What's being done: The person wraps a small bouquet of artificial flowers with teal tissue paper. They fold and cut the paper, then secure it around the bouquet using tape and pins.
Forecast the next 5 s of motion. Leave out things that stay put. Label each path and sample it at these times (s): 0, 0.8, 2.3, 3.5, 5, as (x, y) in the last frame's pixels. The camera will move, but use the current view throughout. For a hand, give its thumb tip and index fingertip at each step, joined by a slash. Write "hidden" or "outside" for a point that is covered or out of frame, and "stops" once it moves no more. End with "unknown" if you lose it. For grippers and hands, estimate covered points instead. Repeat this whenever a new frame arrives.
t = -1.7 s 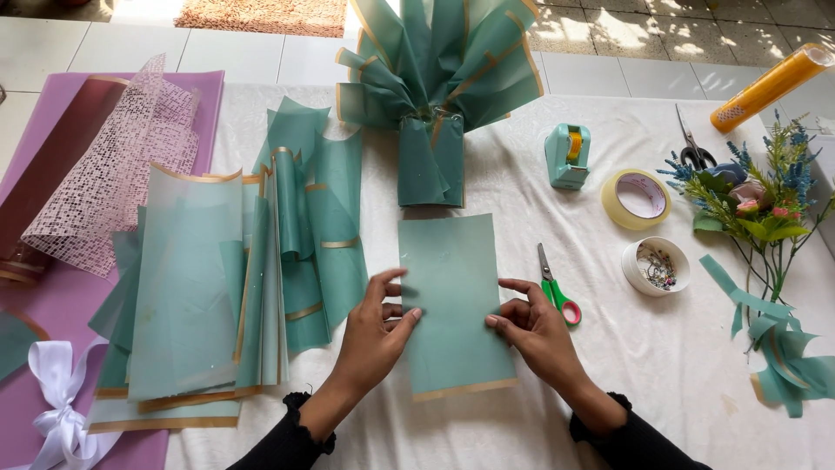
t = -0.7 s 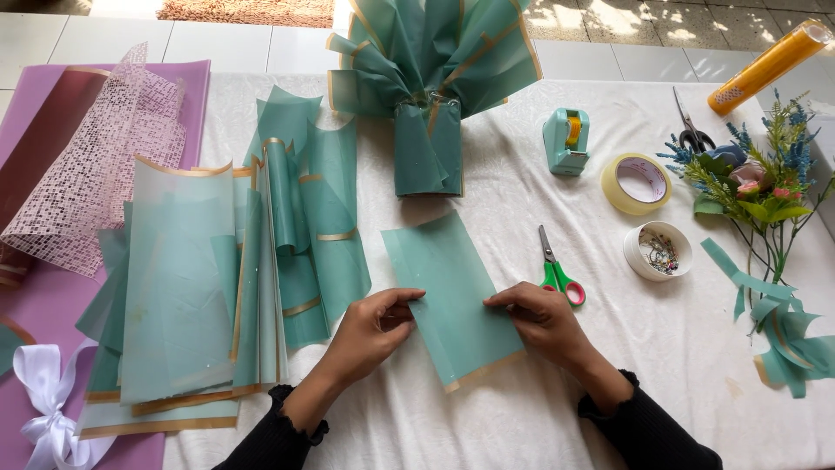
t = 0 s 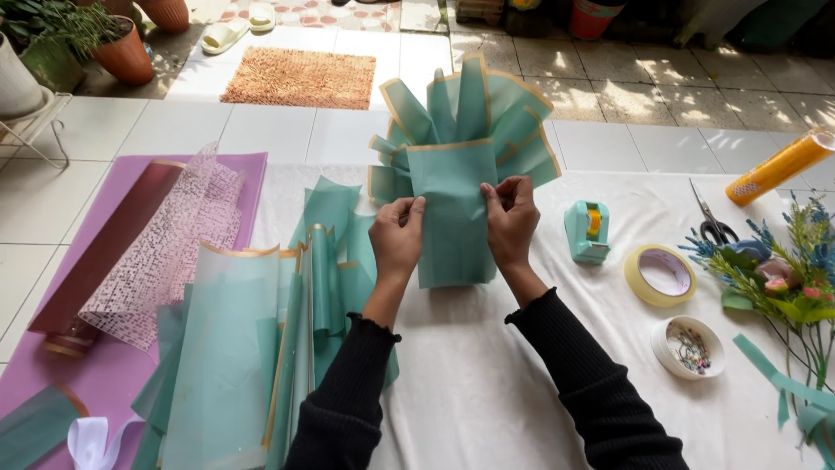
teal paper sheet with gold edge: (453, 213) (339, 207) (462, 215) (435, 435) outside
fan-shaped teal paper bouquet wrap: (459, 163) (461, 189) stops
green-handled scissors: (581, 353) (581, 353) hidden (570, 352) outside
left hand: (419, 199)/(422, 206) (286, 179)/(298, 183) (426, 209)/(419, 200) (415, 443)/(426, 405) (521, 442)/(499, 454)
right hand: (487, 185)/(500, 192) (451, 217)/(467, 199) (485, 213)/(498, 208) (578, 397)/(602, 394) outside

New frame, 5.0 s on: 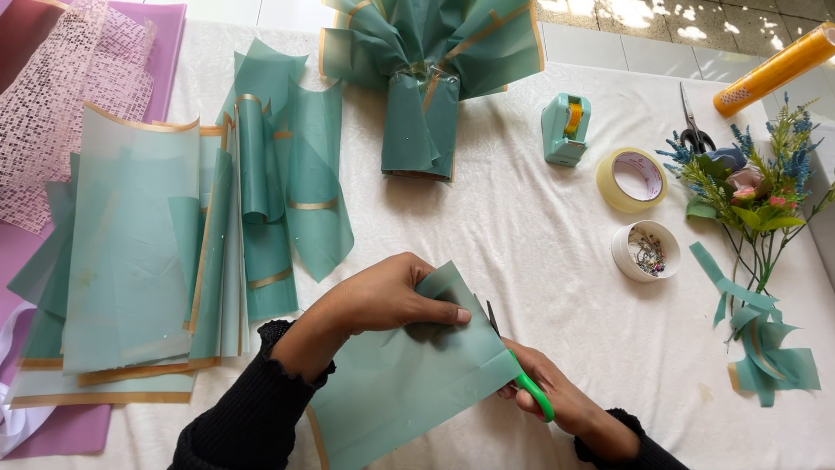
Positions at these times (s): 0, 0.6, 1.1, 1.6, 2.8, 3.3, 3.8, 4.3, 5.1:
green-handled scissors: (514, 363) (508, 364) (501, 360) (503, 380) (507, 365) stops
left hand: (470, 318)/(446, 330) (471, 328)/(444, 336) (467, 326)/(441, 334) (465, 327)/(441, 331) (470, 325)/(461, 331) (465, 314)/(444, 326) (466, 309)/(441, 324) stops
right hand: (516, 392)/(497, 387) (506, 393)/(465, 363) (497, 390)/(475, 375) (488, 390)/(482, 383) (505, 385)/(467, 349) (503, 386)/(472, 364) (497, 382)/(493, 376) (494, 382)/(481, 369) (505, 388)/(506, 386)

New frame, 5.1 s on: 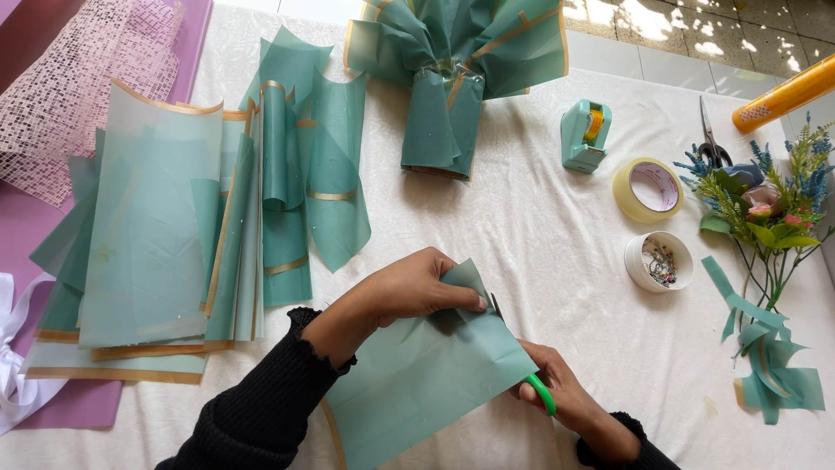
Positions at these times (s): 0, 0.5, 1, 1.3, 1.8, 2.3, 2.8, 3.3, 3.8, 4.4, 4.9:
teal paper sheet with gold edge: (424, 372) (425, 372) (427, 372) (425, 374) (427, 376) (416, 364) (460, 336) (505, 337) (213, 214) (368, 259) (468, 292)
fan-shaped teal paper bouquet wrap: (447, 67) (447, 67) (447, 67) (447, 67) (447, 67) (447, 67) (447, 67) (447, 67) (460, 49) (503, 199) (469, 203)
green-handled scissors: (527, 362) (523, 360) (526, 363) (525, 365) (529, 365) (523, 308) (578, 303) stops
left hand: (486, 306)/(458, 315) (486, 307)/(455, 314) (487, 307)/(459, 316) (488, 309)/(456, 316) (490, 311)/(457, 318) (479, 298)/(462, 312) (481, 245)/(482, 259) (505, 335)/(486, 183) (125, 185)/(94, 117) (342, 242)/(348, 219) (461, 265)/(463, 251)
right hand: (519, 388)/(518, 386) (506, 382)/(514, 385) (513, 385)/(517, 387) (506, 384)/(508, 381) (518, 387)/(506, 383) (536, 342)/(539, 325) (541, 409)/(499, 302) (517, 305)/(510, 296) (482, 85)/(477, 99) (471, 272)/(454, 253) (506, 275)/(504, 286)

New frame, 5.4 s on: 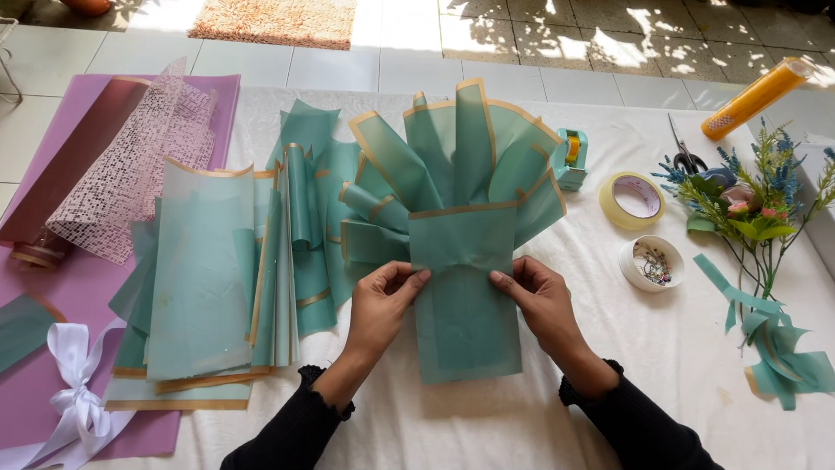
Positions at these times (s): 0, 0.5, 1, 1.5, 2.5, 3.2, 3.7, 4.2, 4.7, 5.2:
teal paper sheet with gold edge: (465, 294) (461, 280) (463, 290) (464, 294) (466, 281) (467, 277) (508, 350) (525, 368) (508, 382) (514, 372)
left hand: (429, 273)/(426, 274) (417, 270)/(409, 255) (415, 272)/(427, 266) (425, 275)/(426, 263) (423, 277)/(417, 237) (423, 280)/(415, 235) (503, 292)/(502, 220) (520, 347)/(523, 250) (511, 351)/(518, 255) (510, 348)/(520, 262)
right hand: (492, 274)/(495, 279) (496, 267)/(501, 274) (492, 266)/(499, 269) (493, 264)/(503, 264) (508, 258)/(499, 232) (514, 259)/(516, 201) (538, 316)/(533, 244) (520, 320)/(539, 318) (535, 305)/(550, 282) (517, 309)/(535, 281)

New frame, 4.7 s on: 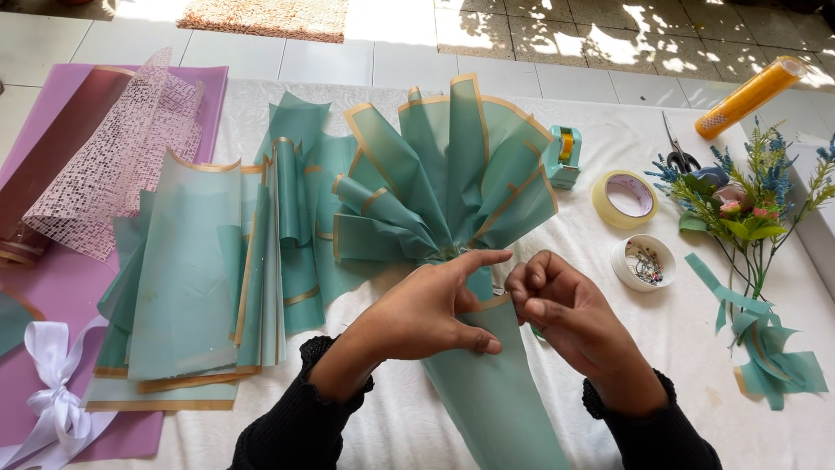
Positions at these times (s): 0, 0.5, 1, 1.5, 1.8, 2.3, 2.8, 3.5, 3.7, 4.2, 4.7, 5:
teal paper sheet with gold edge: (496, 385) (503, 375) (505, 375) (499, 377) (507, 375) (502, 370) (509, 372) (503, 369) (504, 371) (507, 370) stops
left hand: (499, 354)/(508, 256) (499, 351)/(510, 263) (507, 345)/(513, 262) (498, 331)/(512, 257) (499, 319)/(513, 248) (496, 315)/(506, 245) (496, 314)/(507, 240) (494, 312)/(508, 227) (491, 314)/(512, 232) (487, 308)/(508, 227) (491, 303)/(509, 229) (491, 302)/(510, 233)
right hand: (525, 307)/(540, 284) (507, 311)/(525, 282) (497, 313)/(513, 256) (510, 300)/(523, 249) (506, 310)/(506, 316) (506, 310)/(509, 268) (505, 319)/(507, 310) (511, 324)/(548, 293) (508, 316)/(538, 300) (509, 330)/(518, 267) (506, 306)/(552, 312) (507, 314)/(545, 284)

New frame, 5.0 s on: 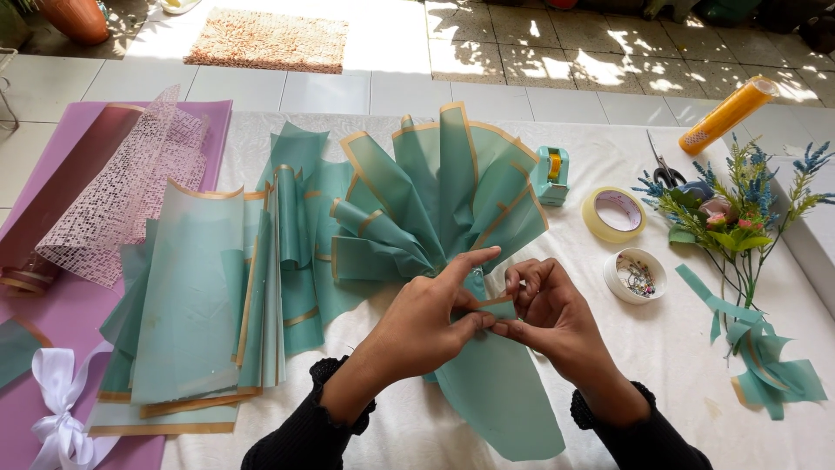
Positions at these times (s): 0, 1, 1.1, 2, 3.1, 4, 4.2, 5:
teal paper sheet with gold edge: (500, 379) (494, 381) (492, 383) (486, 300) (453, 291) stops
left hand: (481, 316)/(497, 250) (483, 323)/(497, 257) (485, 327)/(499, 261) (445, 264)/(397, 172) (407, 302)/(415, 294) (409, 308)/(415, 292) (408, 308)/(415, 292) (407, 309)/(411, 265)
right hand: (497, 328)/(533, 298) (527, 298)/(535, 272) (500, 324)/(516, 282) (528, 270)/(517, 249) (491, 283)/(488, 276) (487, 301)/(491, 285) (487, 301)/(490, 286) (485, 305)/(485, 264)

